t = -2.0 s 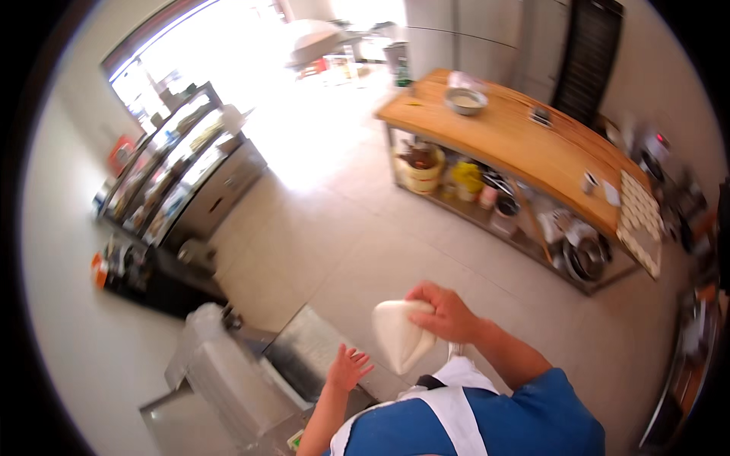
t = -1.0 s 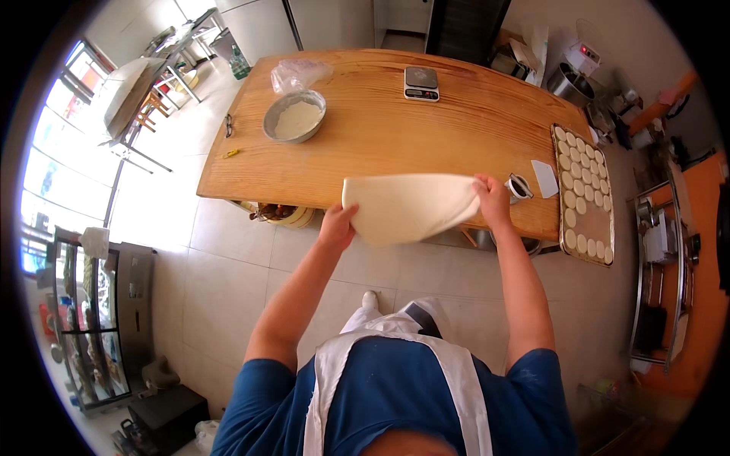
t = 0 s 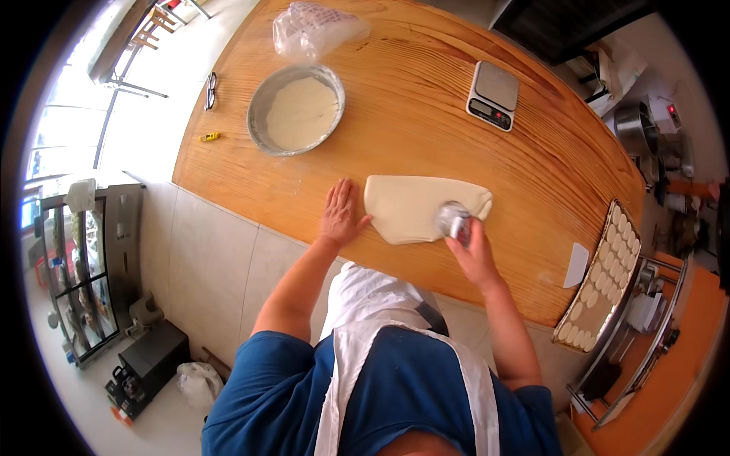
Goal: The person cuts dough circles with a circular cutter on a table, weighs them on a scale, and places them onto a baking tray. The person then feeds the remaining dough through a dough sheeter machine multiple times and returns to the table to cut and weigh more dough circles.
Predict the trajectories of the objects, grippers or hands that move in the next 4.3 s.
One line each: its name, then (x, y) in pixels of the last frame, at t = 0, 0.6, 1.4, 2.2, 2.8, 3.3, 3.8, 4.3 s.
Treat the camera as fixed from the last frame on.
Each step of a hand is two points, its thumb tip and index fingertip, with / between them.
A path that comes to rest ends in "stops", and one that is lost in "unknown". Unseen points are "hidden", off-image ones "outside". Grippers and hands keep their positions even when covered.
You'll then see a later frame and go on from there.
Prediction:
round metal dough cutter: (454, 220) (387, 196) (432, 196) (422, 197) (456, 193) (456, 193) (496, 253) (525, 262)
dough circle: hidden hidden hidden hidden hidden hidden (455, 194) (432, 203)
right hand: (448, 239)/(462, 221) (383, 209)/(402, 197) (430, 208)/(449, 202) (417, 220)/(432, 209) (450, 203)/(466, 198) (445, 211)/(458, 201) (479, 260)/(494, 258) (482, 247)/(501, 230)

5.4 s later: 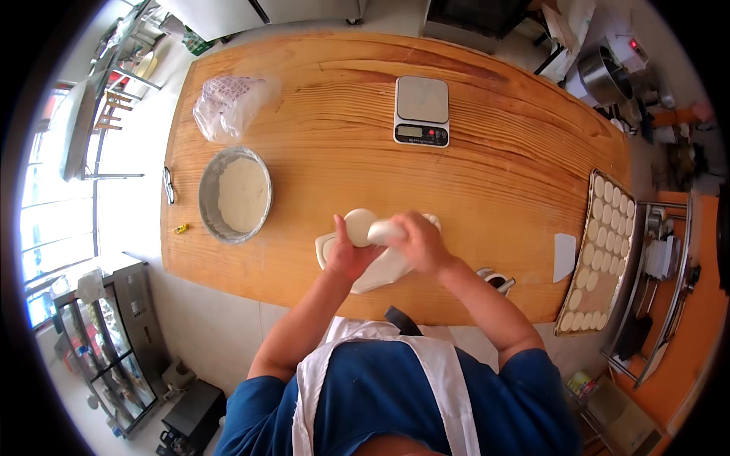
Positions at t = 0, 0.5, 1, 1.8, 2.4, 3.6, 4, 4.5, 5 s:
dough circle: (386, 233) (404, 188) (404, 188) (403, 193) (436, 171) (426, 104) (426, 104) (442, 121) (514, 179)
dough circle: (359, 227) (335, 243) (322, 234) (297, 251) (295, 252) (293, 254) (293, 253) (296, 256) (299, 244)
left hand: (337, 218)/(370, 219) (332, 237)/(341, 234) (321, 231)/(326, 227) (287, 243)/(294, 241) (274, 239)/(291, 240) (273, 241)/(288, 245) (271, 240)/(287, 244) (276, 240)/(290, 245) (277, 232)/(292, 236)
right hand: (394, 232)/(397, 218) (439, 128)/(441, 105) (447, 156)/(435, 138) (402, 199)/(410, 178) (439, 167)/(444, 162) (455, 112)/(462, 101) (463, 115)/(472, 106) (444, 119)/(461, 114) (402, 214)/(396, 197)

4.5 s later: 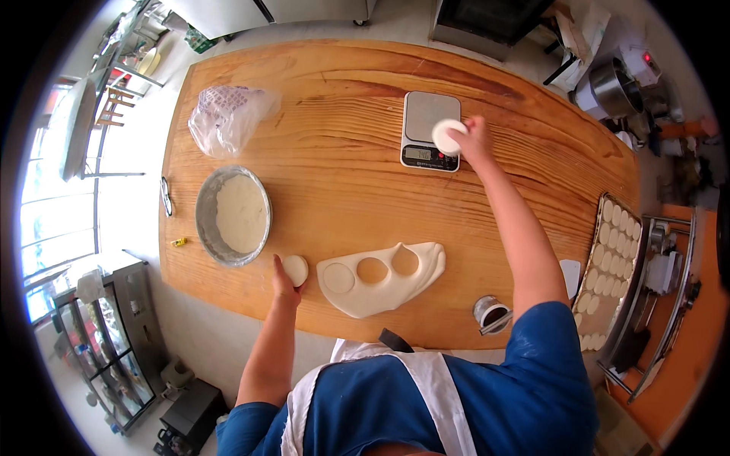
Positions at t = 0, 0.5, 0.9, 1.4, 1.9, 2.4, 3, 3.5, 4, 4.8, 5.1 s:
dough circle: (338, 278) (338, 278) (353, 283) (347, 270) (349, 259) (418, 239) (507, 195) (515, 275) (576, 310) (577, 317) (577, 317)
dough circle: (448, 136) (521, 202) (521, 202) (521, 202) (521, 202) (521, 202) (504, 204) (507, 278) (570, 313) (587, 292) (596, 299)
dough circle: (294, 270) (295, 260) (310, 263) (306, 258) (313, 259) (294, 260) (291, 262) (285, 253) (454, 306) (587, 340) (593, 330)
left hand: (274, 255)/(288, 259) (275, 246)/(290, 249) (299, 241)/(318, 245) (302, 231)/(319, 235) (309, 233)/(324, 239) (282, 241)/(292, 244) (276, 243)/(284, 248) (270, 237)/(278, 233) (415, 285)/(412, 269) (558, 332)/(558, 322) (565, 325)/(568, 313)
right hand: (450, 133)/(468, 127) (404, 234)/(398, 216) (357, 280)/(361, 259) (358, 263)/(358, 242) (360, 259)/(357, 237) (417, 235)/(425, 222) (502, 194)/(513, 189) (519, 271)/(518, 254) (571, 311)/(573, 310) (582, 292)/(589, 292) (573, 318)/(573, 309)

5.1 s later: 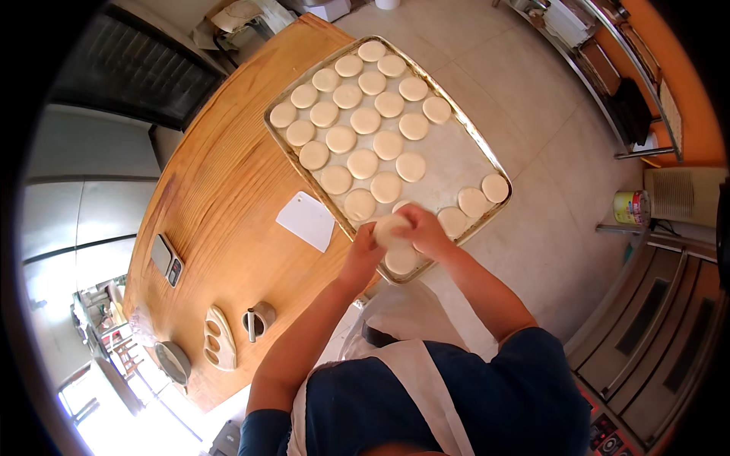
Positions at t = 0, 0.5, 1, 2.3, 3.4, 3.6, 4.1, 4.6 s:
round metal dough cutter: (258, 320) (258, 320) (258, 320) (219, 348) (222, 342) (219, 332) (280, 298) (256, 321)
dough circle: (391, 231) (445, 188) (434, 192) stops
dough circle: hidden hidden hidden hidden (235, 333) (235, 333) (233, 345) (245, 343)
left hand: (382, 248)/(380, 229) (335, 326)/(336, 320) (243, 359)/(248, 363) (243, 344)/(253, 353) (245, 345)/(252, 348) (236, 354)/(236, 354) (239, 349)/(230, 347) (248, 341)/(245, 331)
right hand: (398, 224)/(398, 211) (453, 187)/(451, 171) (336, 241)/(323, 234) (228, 350)/(218, 338) (230, 346)/(222, 337) (227, 341)/(222, 328) (287, 312)/(277, 298) (258, 342)/(256, 326)

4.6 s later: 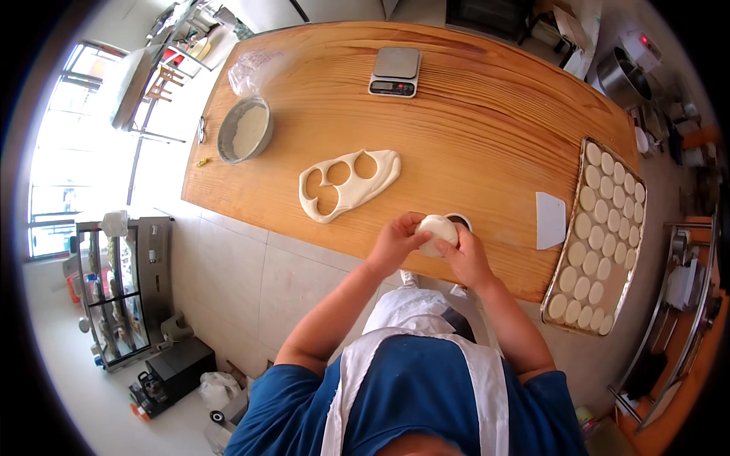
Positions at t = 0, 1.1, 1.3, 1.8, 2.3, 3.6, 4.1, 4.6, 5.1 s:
dough sheet: (350, 185) (350, 185) (350, 185) (350, 185) (350, 185) (364, 170) (362, 253) (328, 330) (269, 378)
dough circle: (437, 235) (606, 286) (607, 281) (610, 275) (619, 279) hidden hidden hidden hidden
left hand: (424, 232)/(426, 220) (483, 282)/(481, 280) (471, 285)/(470, 282) (434, 286)/(433, 285) (307, 237)/(304, 242) (380, 175)/(362, 153) (363, 231)/(369, 227) (334, 309)/(334, 295) (276, 360)/(277, 349)
right hand: (436, 245)/(442, 230) (593, 284)/(608, 282) (590, 281)/(607, 278) (589, 278)/(604, 274) (487, 274)/(482, 264) (374, 191)/(383, 165) (382, 263)/(377, 241) (362, 333)/(329, 294) (291, 382)/(269, 353)

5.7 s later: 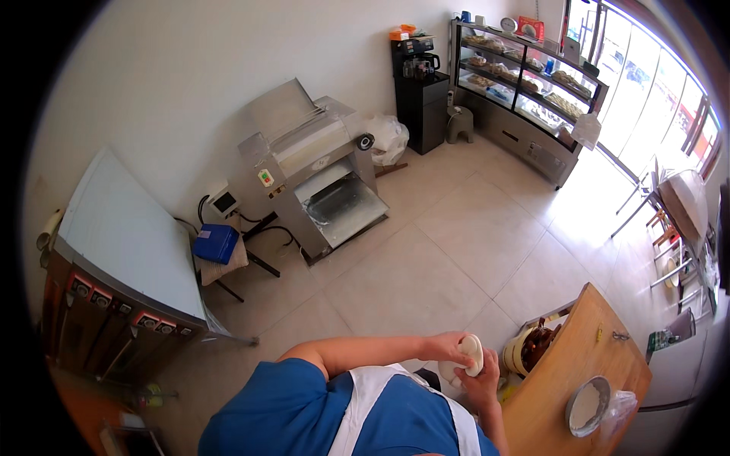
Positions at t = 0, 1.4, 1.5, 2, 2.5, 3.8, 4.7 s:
dough sheet: (468, 356) (338, 226) (320, 225) (286, 251) (287, 255) (302, 249) (331, 236)
left hand: (474, 363)/(479, 350) (278, 248)/(283, 252) (286, 238)/(288, 242) (279, 251)/(287, 255) (280, 255)/(289, 260) (297, 248)/(300, 253) (331, 242)/(332, 244)
right hand: (455, 370)/(472, 349) (336, 225)/(342, 226) (317, 225)/(321, 227) (329, 230)/(328, 224) (340, 248)/(331, 247) (351, 260)/(350, 259) (333, 248)/(338, 242)

